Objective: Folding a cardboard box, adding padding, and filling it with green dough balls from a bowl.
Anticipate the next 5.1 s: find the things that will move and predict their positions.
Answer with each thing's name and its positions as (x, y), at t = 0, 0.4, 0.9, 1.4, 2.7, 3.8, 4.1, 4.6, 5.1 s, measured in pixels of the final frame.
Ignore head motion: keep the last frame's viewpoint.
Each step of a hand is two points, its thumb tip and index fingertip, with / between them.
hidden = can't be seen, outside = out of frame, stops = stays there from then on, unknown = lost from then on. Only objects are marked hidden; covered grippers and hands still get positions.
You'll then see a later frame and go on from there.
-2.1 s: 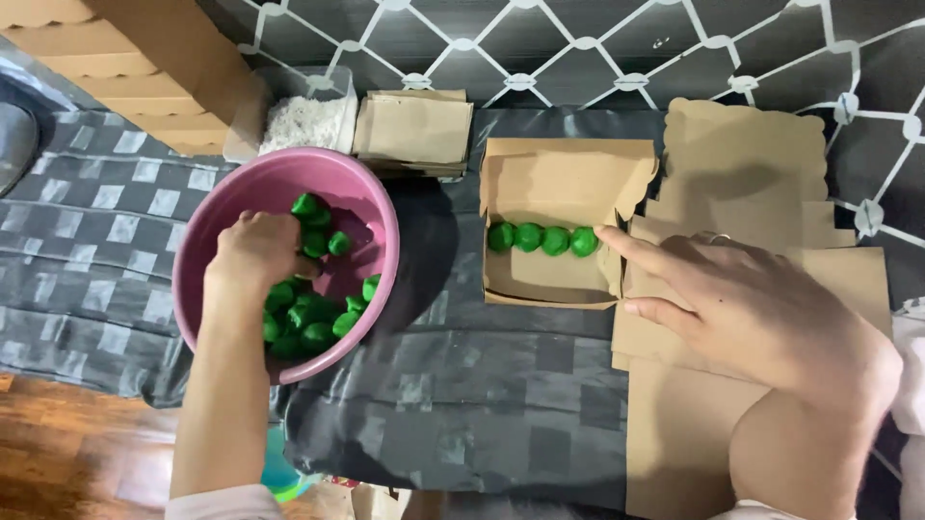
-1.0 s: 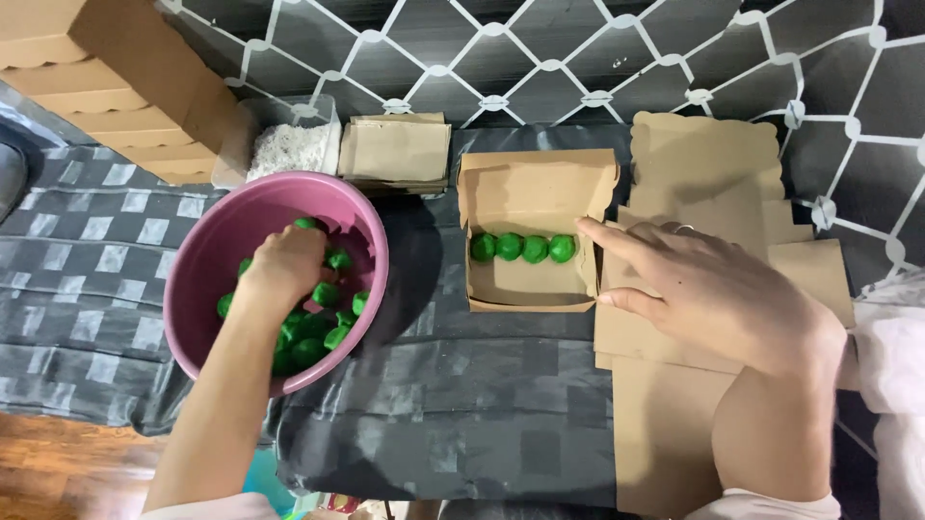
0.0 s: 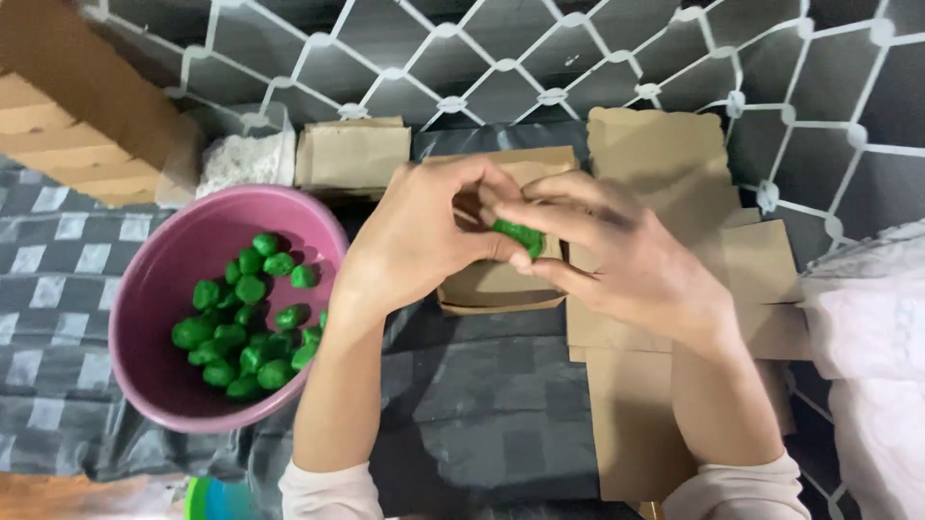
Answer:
green dough ball: (517, 237) (521, 237) (463, 252) (457, 277) stops
green dough ball: hidden hidden hidden hidden hidden hidden hidden (283, 183) (523, 191)
left hand: (532, 259)/(518, 217) (477, 198)/(487, 193) (416, 210)/(433, 155) (406, 206)/(429, 171) (403, 204)/(432, 164) (256, 221)/(204, 268) (272, 278)/(221, 262) (275, 199)/(292, 170) (521, 205)/(524, 177)
right hand: (532, 267)/(502, 210) (526, 257)/(516, 220) (465, 257)/(442, 244) (471, 273)/(451, 266) (510, 235)/(490, 223) (495, 285)/(481, 258) (591, 271)/(561, 215) (618, 270)/(594, 202) (527, 235)/(534, 170)

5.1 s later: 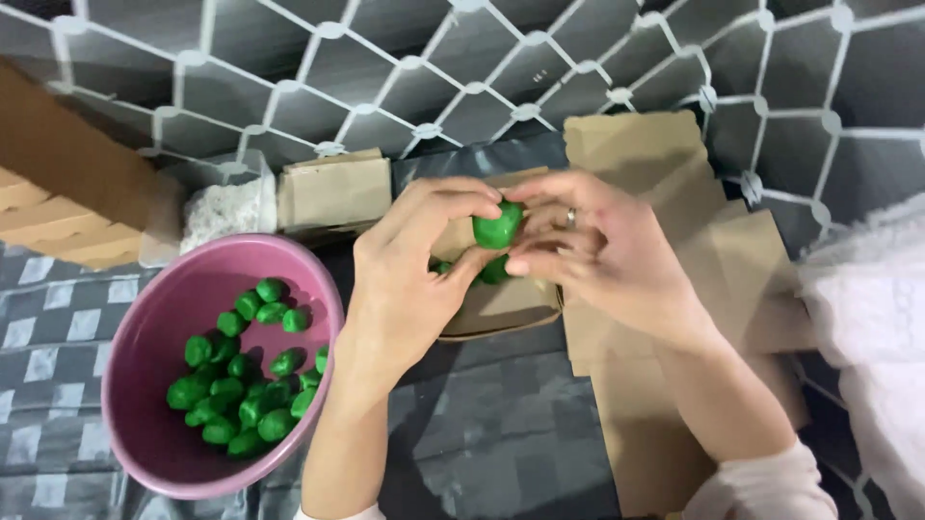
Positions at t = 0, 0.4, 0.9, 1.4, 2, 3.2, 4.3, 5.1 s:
green dough ball: (497, 225) (494, 221) (486, 230) (482, 301) stops
left hand: (496, 240)/(494, 216) (509, 247)/(496, 197) (439, 174)/(450, 164) (450, 237)/(445, 187) (416, 227)/(436, 202) (427, 243)/(438, 185) (205, 325)/(235, 291) (484, 277)/(501, 242)
right hand: (507, 268)/(506, 201) (509, 242)/(492, 195) (489, 248)/(465, 215) (493, 311)/(485, 299) (490, 307)/(472, 288) (476, 297)/(496, 295) (501, 307)/(470, 266) (486, 275)/(489, 211)

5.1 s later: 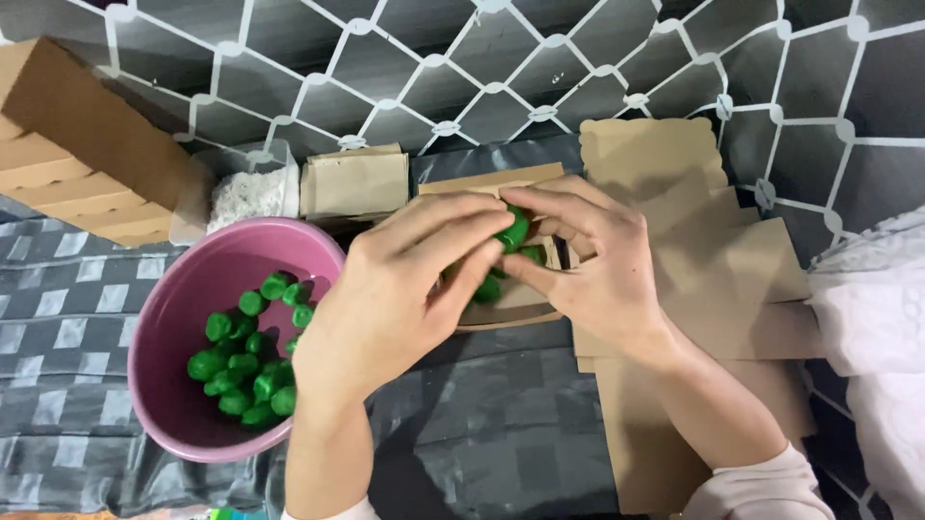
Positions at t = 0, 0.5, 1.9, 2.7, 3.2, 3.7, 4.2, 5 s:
green dough ball: (510, 228) (493, 245) (510, 290) stops
left hand: (495, 248)/(512, 217) (452, 237)/(465, 248) (434, 225)/(413, 192) (436, 219)/(428, 196) (437, 221)/(429, 200) (436, 224)/(425, 200) (433, 239)/(420, 193) (239, 344)/(266, 335)
right hand: (497, 255)/(503, 193) (474, 269)/(509, 226) (538, 287)/(516, 293) (526, 288)/(522, 286) (520, 292)/(511, 283) (544, 280)/(531, 272) (530, 288)/(526, 291) (566, 306)/(532, 251)

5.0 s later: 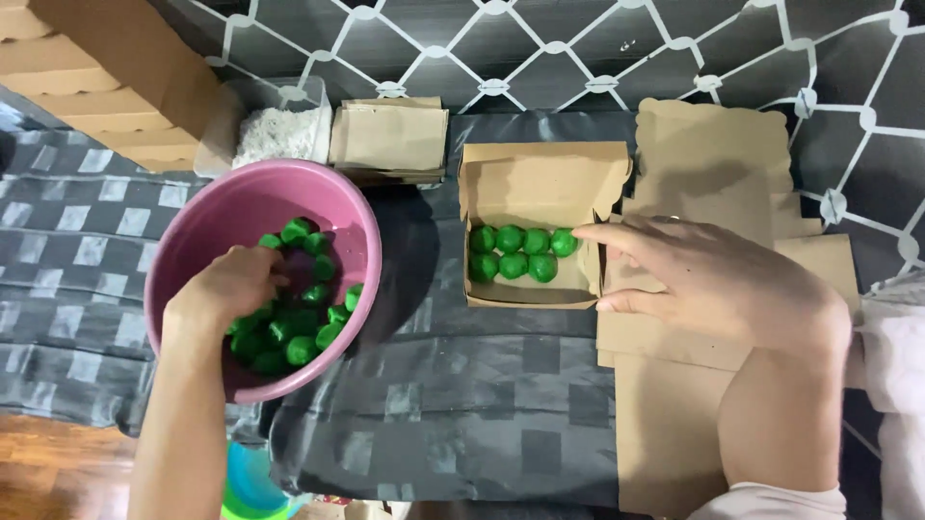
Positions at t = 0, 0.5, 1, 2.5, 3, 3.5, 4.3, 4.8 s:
open cardboard box: (539, 225) (539, 225) (539, 225) (539, 225) (539, 225) (539, 225) (538, 225) (536, 271)
green dough ball: hidden (324, 246) (590, 221) hidden hidden (573, 304) stops
left hand: (258, 287)/(285, 281) (352, 282)/(356, 238) (596, 231)/(593, 222) (510, 198)/(522, 145) (505, 197)/(520, 153) (546, 229)/(550, 218) (523, 305)/(521, 332) (504, 355)/(521, 350)
right hand: (607, 300)/(577, 235) (607, 308)/(573, 232) (600, 265)/(592, 188) (606, 275)/(578, 266) (579, 269)/(561, 255) (611, 252)/(620, 260) (590, 266)/(582, 269) (585, 307)/(564, 314)

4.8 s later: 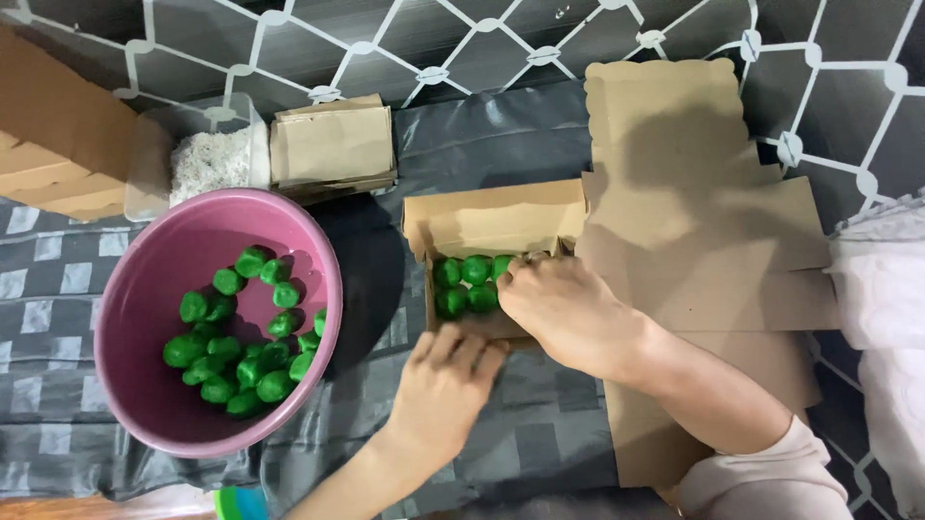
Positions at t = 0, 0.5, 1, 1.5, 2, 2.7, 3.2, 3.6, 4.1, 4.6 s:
open cardboard box: (499, 264) (500, 265) (511, 258) (511, 256) (512, 261) (508, 262) (507, 247) (503, 236) stops
clump of white shredded padding: hidden hidden hidden hidden hidden (199, 135) (188, 130) (187, 133) (157, 125) (295, 209)
left hand: (479, 357)/(494, 349) (461, 352)/(440, 314) (186, 209)/(234, 167) (202, 167)/(192, 154) (192, 147)/(186, 146) (187, 126)/(193, 115) (194, 129)/(189, 118) (185, 129)/(184, 119) (152, 121)/(147, 120) (289, 207)/(295, 192)
right hand: (553, 293)/(533, 303) (574, 234)/(567, 271) (571, 241)/(585, 258) (563, 240)/(558, 243) (561, 232)/(558, 248) (551, 225)/(572, 257) (549, 211)/(559, 252) (557, 214)/(550, 234) (556, 202)/(543, 202) (553, 207)/(574, 241)

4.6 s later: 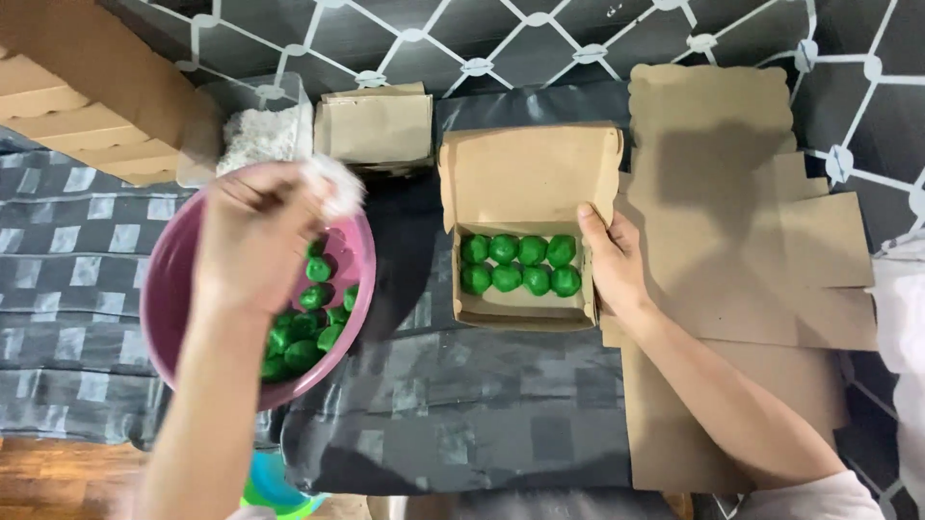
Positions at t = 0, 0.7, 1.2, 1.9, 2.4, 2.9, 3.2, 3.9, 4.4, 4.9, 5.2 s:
open cardboard box: (529, 227) (523, 238) (521, 239) (509, 242) (517, 239) stops
clump of white shredded padding: (332, 188) (514, 318) (514, 307) (546, 314) (569, 318) (550, 314) (543, 315) (552, 316) (564, 316) (558, 316) (548, 314)
left hand: (327, 185)/(334, 171) (506, 324)/(515, 323) (481, 321)/(484, 337) (524, 312)/(518, 326) (548, 321)/(545, 332) (495, 322)/(495, 337) (477, 316)/(488, 335) (497, 307)/(509, 324) (538, 312)/(559, 327) (532, 318)/(554, 326) (475, 312)/(488, 334)
right hand: (582, 207)/(600, 242) (585, 222)/(583, 244) (584, 222)/(584, 243) (576, 226)/(578, 247) (578, 221)/(584, 249) (579, 223)/(581, 244) (580, 221)/(580, 242) (579, 223)/(581, 246) (578, 224)/(580, 244) (576, 222)/(576, 240) (574, 224)/(570, 236)

